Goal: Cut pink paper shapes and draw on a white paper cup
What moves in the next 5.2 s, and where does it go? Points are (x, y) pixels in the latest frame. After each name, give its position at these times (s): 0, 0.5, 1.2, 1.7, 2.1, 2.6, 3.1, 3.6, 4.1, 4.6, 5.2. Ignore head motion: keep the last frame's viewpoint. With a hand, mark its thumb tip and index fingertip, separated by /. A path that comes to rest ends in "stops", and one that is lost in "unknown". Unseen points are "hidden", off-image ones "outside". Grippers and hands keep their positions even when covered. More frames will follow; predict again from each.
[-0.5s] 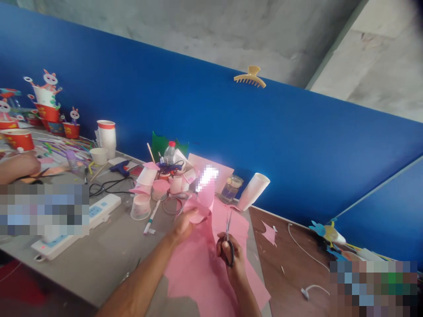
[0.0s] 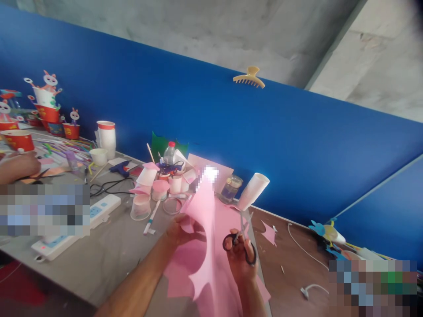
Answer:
black-handled scissors: (240, 241) (237, 238) (223, 237) (236, 233) (224, 237) (222, 243) (224, 242) (221, 238) stops
pink paper sheet with rounded cuts: (207, 225) (209, 248) (208, 251) (206, 229) (209, 225) (209, 227) (209, 228) (210, 229) (209, 228) hidden hidden
left hand: (193, 215)/(195, 221) (205, 221)/(210, 225) (217, 226)/(211, 237) (205, 215)/(202, 224) (205, 214)/(202, 221) (204, 214)/(200, 221) (205, 217)/(199, 219) (206, 217)/(200, 220) (208, 219)/(205, 228) unknown
right hand: (247, 238)/(233, 233) (240, 239)/(228, 232) (225, 236)/(212, 240) (236, 230)/(226, 227) (220, 237)/(215, 239) (218, 243)/(217, 253) (223, 243)/(217, 250) (220, 238)/(214, 245) (216, 239)/(210, 240) stops

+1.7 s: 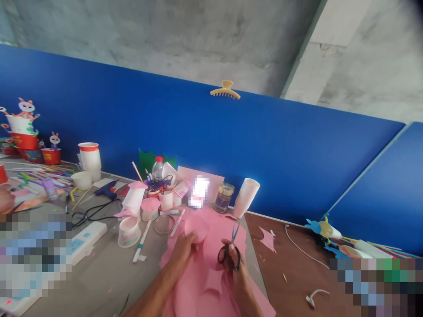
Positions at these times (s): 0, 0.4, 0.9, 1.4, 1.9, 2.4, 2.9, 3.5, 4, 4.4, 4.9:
black-handled scissors: (232, 247) (220, 253) (219, 260) (220, 259) (217, 255) stops
right hand: (231, 244)/(222, 242) (215, 255)/(212, 257) (214, 262)/(215, 273) (219, 261)/(214, 270) (215, 256)/(210, 264) (211, 258)/(206, 259) (213, 256)/(208, 260) (213, 255)/(208, 261) (213, 256)/(208, 262) (212, 255)/(207, 261) (211, 255)/(206, 259)

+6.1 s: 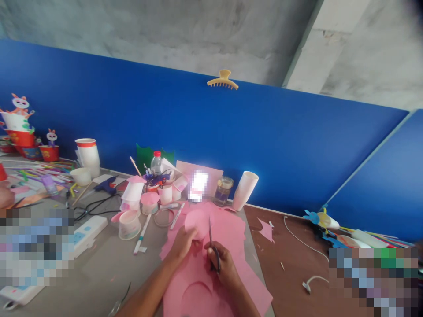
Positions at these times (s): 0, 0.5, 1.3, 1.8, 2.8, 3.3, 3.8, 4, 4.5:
black-handled scissors: (211, 246) (211, 246) (210, 247) (210, 247) (226, 239) (219, 242) (213, 249) stops
left hand: (199, 226)/(199, 239) (199, 225)/(197, 237) (196, 223)/(196, 235) (195, 222)/(194, 233) (207, 238)/(202, 247) (209, 237)/(208, 241) (200, 230)/(196, 236) stops
right hand: (208, 247)/(205, 252) (208, 247)/(204, 253) (206, 248)/(204, 255) (206, 249)/(204, 257) (216, 239)/(217, 238) (208, 244)/(210, 242) (206, 251)/(207, 249) stops

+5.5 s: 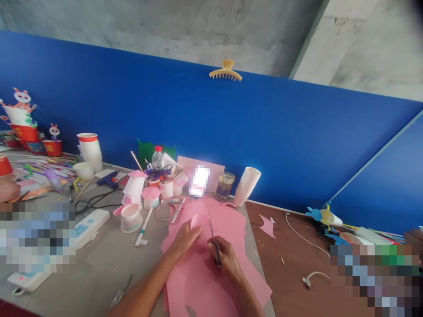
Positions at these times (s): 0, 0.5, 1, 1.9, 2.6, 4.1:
right hand: (207, 242)/(209, 248) (206, 243)/(207, 248) (204, 245)/(206, 248) stops

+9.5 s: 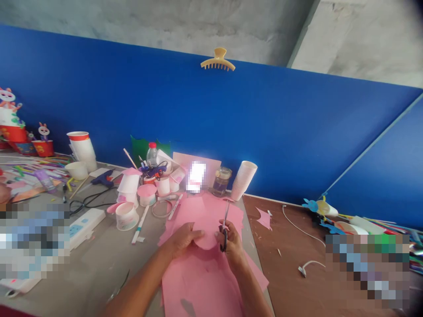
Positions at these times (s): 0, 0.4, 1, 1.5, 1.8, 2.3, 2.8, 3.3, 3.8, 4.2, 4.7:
black-handled scissors: (225, 229) (220, 230) (213, 234) stops
pink paper sheet with rounded cuts: (207, 232) (203, 227) (201, 222) stops
left hand: (207, 232)/(205, 234) (198, 215)/(192, 220) (203, 221)/(198, 229) (202, 221)/(198, 230) (202, 221)/(199, 231) (201, 221)/(200, 232) (200, 222)/(198, 234) (199, 218)/(197, 227) (200, 220)/(198, 232) stops
right hand: (216, 231)/(219, 222) (214, 228)/(213, 223) (205, 233)/(205, 231) (203, 233)/(202, 234) stops

